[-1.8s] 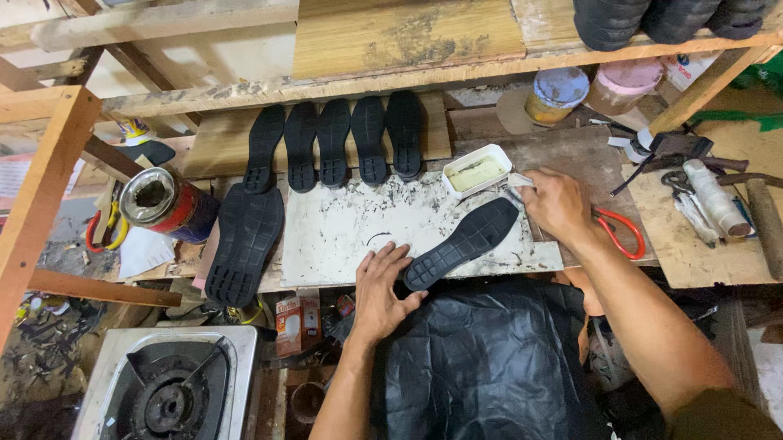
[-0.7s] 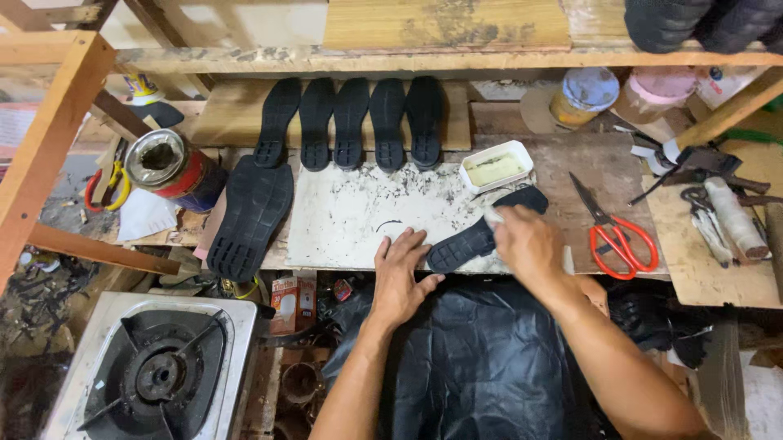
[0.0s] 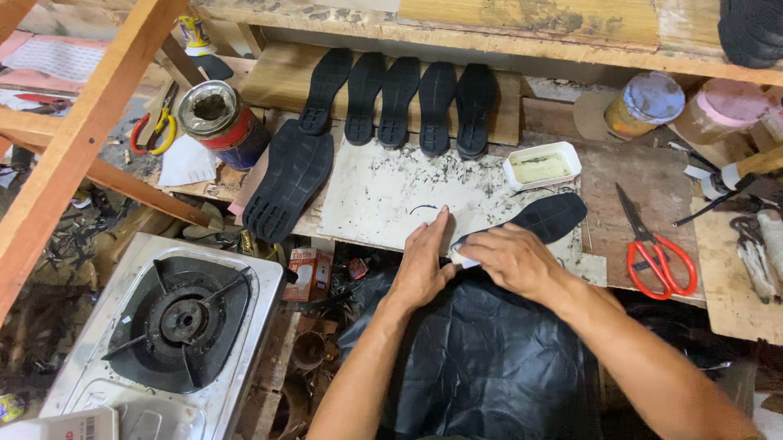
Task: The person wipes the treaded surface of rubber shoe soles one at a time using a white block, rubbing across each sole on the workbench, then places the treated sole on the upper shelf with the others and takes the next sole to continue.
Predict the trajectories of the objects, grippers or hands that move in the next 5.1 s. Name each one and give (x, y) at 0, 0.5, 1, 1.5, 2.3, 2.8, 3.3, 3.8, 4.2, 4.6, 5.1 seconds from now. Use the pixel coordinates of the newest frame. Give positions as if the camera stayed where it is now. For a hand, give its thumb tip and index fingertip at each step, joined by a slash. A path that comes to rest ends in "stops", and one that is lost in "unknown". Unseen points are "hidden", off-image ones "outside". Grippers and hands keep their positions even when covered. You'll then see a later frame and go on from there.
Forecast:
white wiping block: (464, 258) (496, 253) (500, 236) (496, 224) (542, 226) (524, 230) (548, 236) (537, 271) (549, 314) (538, 318) (535, 316)
black rubber shoe sole: (519, 227) (523, 228) (524, 226) (524, 223) (533, 228) (516, 247) (519, 252) (528, 253) (498, 221) (464, 90) (455, 100)
left hand: (454, 272)/(443, 208) (461, 270)/(449, 213) (471, 271)/(460, 233) (469, 268)/(455, 234) (474, 247)/(469, 234) (460, 283)/(454, 269) (462, 285)/(456, 272) (471, 291)/(463, 276) (444, 257)/(439, 243) (439, 128)/(425, 114) (436, 143)/(423, 132)
right hand: (480, 263)/(462, 250) (506, 265)/(499, 249) (499, 243)/(502, 235) (491, 229)/(496, 217) (536, 232)/(543, 219) (529, 237)/(526, 222) (562, 253)/(554, 231) (550, 285)/(542, 269) (553, 320)/(552, 306) (543, 323)/(546, 310) (538, 323)/(541, 308)

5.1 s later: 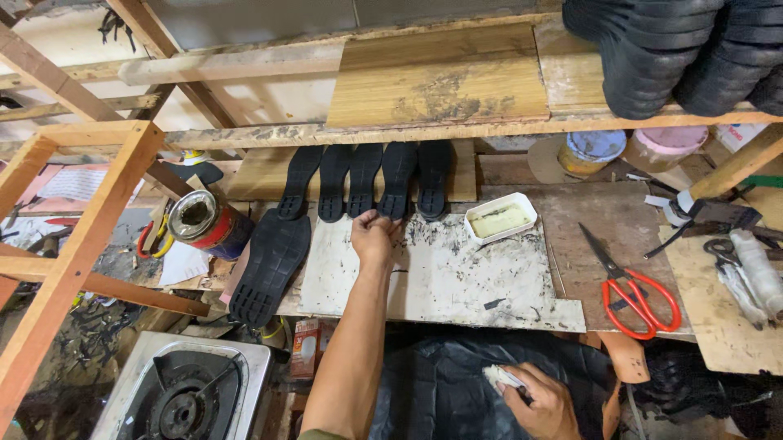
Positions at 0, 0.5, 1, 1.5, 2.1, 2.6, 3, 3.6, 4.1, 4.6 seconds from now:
white wiping block: (499, 378) (496, 380) (490, 382) (493, 393) (488, 388) (489, 385) (522, 365) (534, 262) (505, 239) (490, 210)
black rubber shoe sole: (272, 268) (272, 268) (270, 264) (273, 262) (308, 234) (323, 273) (466, 299) (483, 297) (482, 297) (486, 290)
left hand: (386, 218)/(375, 209) (383, 228)/(374, 219) (263, 326)/(246, 294) (262, 329)/(236, 288) (258, 313)/(253, 258) (269, 323)/(268, 277) (431, 348)/(422, 296) (430, 349)/(428, 304) (431, 343)/(423, 301) (426, 342)/(421, 296)
right hand: (503, 385)/(505, 368) (501, 387)/(502, 371) (496, 390)/(495, 372) (495, 400)/(497, 381) (492, 397)/(494, 379) (493, 392)/(493, 374) (519, 375)/(519, 360) (529, 268)/(535, 258) (499, 246)/(507, 234) (490, 214)/(494, 200)

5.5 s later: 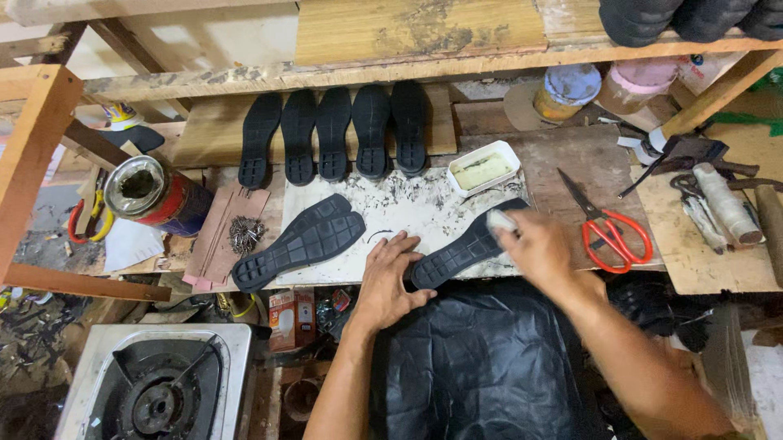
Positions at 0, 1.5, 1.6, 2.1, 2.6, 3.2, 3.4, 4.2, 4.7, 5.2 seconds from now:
white wiping block: (499, 221) (529, 218) (490, 245) (460, 242) (410, 286) (443, 278) (447, 266) (503, 222) (470, 267) (528, 229)
black rubber shoe sole: (469, 247) (483, 240) (481, 239) (475, 240) (465, 243) (468, 243) (471, 238) (479, 242) (485, 246) (483, 252)
left hand: (432, 299)/(421, 258) (447, 297)/(429, 255) (443, 296)/(425, 254) (427, 296)/(416, 259) (409, 298)/(394, 243) (414, 299)/(403, 257) (414, 295)/(405, 266) (429, 296)/(414, 274) (427, 293)/(420, 278) (428, 299)/(423, 281)
right hand: (495, 232)/(500, 222) (531, 226)/(534, 214) (497, 254)/(495, 243) (462, 248)/(463, 237) (426, 295)/(406, 282) (447, 282)/(444, 268) (452, 269)/(452, 257) (508, 229)/(509, 216) (481, 275)/(474, 259) (531, 235)/(530, 223)

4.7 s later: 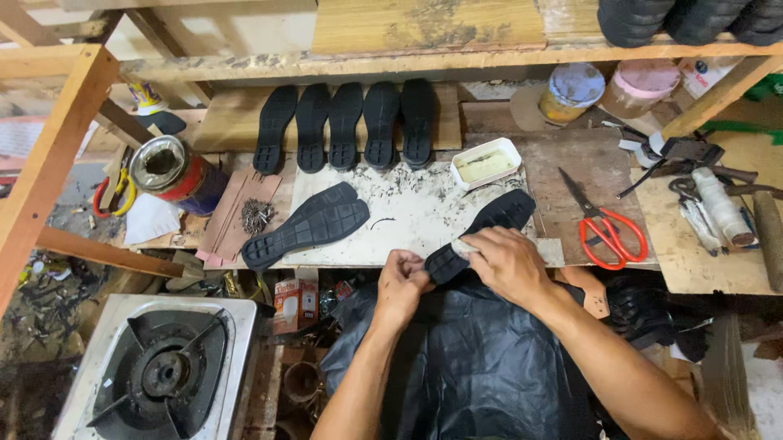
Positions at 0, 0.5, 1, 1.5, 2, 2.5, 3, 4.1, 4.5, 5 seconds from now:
white wiping block: (464, 247) (521, 215) (505, 305) (492, 311) (491, 310) (488, 312) (494, 316) (474, 208) (519, 189) (532, 199)
black rubber shoe sole: (481, 233) (477, 239) (405, 235) (341, 117) (345, 124) stops
black rubber shoe sole: (308, 230) (308, 230) (308, 230) (308, 230) (308, 230) (316, 224) (402, 221) (460, 240) (468, 237) (478, 228)
left hand: (424, 274)/(418, 259) (424, 278)/(420, 261) (365, 270)/(356, 250) (328, 139)/(315, 131) (330, 167)/(317, 156) (299, 259)/(293, 223) (407, 250)/(400, 220) (419, 279)/(408, 243) (419, 279)/(409, 245) (437, 270)/(424, 236)
right hand: (473, 254)/(468, 240) (523, 220)/(523, 209) (506, 308)/(508, 297) (496, 317)/(498, 302) (495, 316)/(495, 301) (492, 319)/(495, 304) (494, 321)/(496, 308) (474, 211)/(472, 201) (525, 193)/(522, 182) (525, 206)/(527, 200)

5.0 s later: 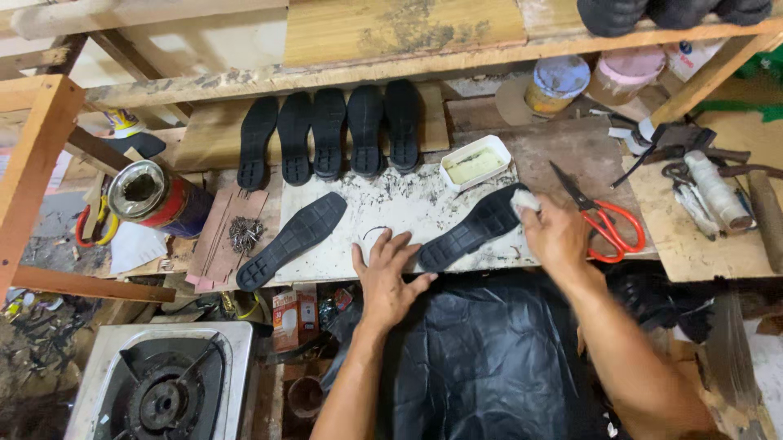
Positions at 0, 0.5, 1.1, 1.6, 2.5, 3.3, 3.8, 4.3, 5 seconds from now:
white wiping block: (525, 202) (467, 214) (402, 270) (408, 283) (467, 239) (499, 193) (513, 187) (493, 285) (489, 313)
black rubber shoe sole: (472, 230) (459, 229) (450, 234) (453, 233) (457, 233) (458, 244) (463, 242) (444, 252) (285, 137)
left hand: (432, 282)/(417, 247) (422, 285)/(405, 252) (404, 291)/(382, 248) (404, 290)/(385, 247) (422, 291)/(405, 260) (407, 287)/(403, 272) (410, 288)/(405, 273) (388, 292)/(385, 276) (277, 167)/(259, 157)
right hand: (517, 209)/(519, 203) (469, 216)/(471, 206) (423, 277)/(399, 268) (428, 276)/(402, 277) (464, 243)/(464, 230) (496, 203)/(494, 191) (513, 191)/(514, 182) (498, 290)/(499, 275) (490, 318)/(491, 305)

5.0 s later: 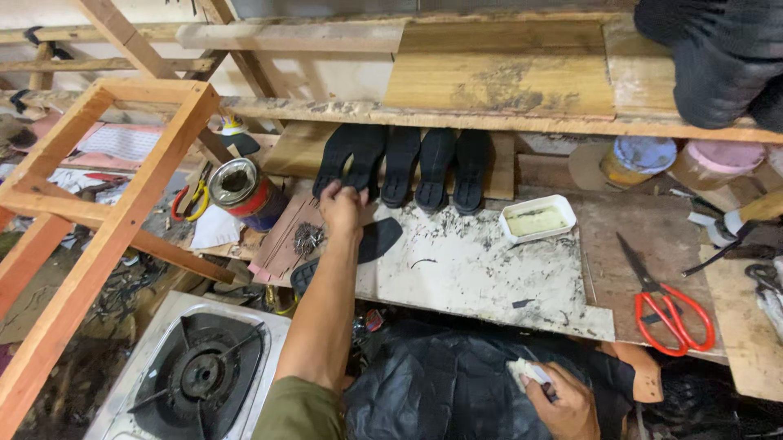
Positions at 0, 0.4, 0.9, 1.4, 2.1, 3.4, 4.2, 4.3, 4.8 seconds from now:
white wiping block: (526, 373) (523, 369) (527, 370) (526, 374) (541, 375) (548, 212) (554, 241) (551, 262) (565, 248)
black rubber shoe sole: (357, 248) (357, 248) (355, 247) (356, 251) (515, 287) (502, 290) stops
left hand: (354, 187)/(340, 175) (356, 193)/(345, 182) (357, 250)/(345, 221) (355, 276)/(349, 248) (514, 323)/(514, 291) (452, 331)/(444, 290) stops
right hand: (526, 378)/(530, 364) (524, 375)/(528, 360) (526, 374)/(531, 361) (527, 379)/(530, 365) (541, 378)/(544, 368) (548, 218)/(552, 208) (554, 248)/(557, 237) (554, 263)/(558, 249) (567, 254)/(570, 242)

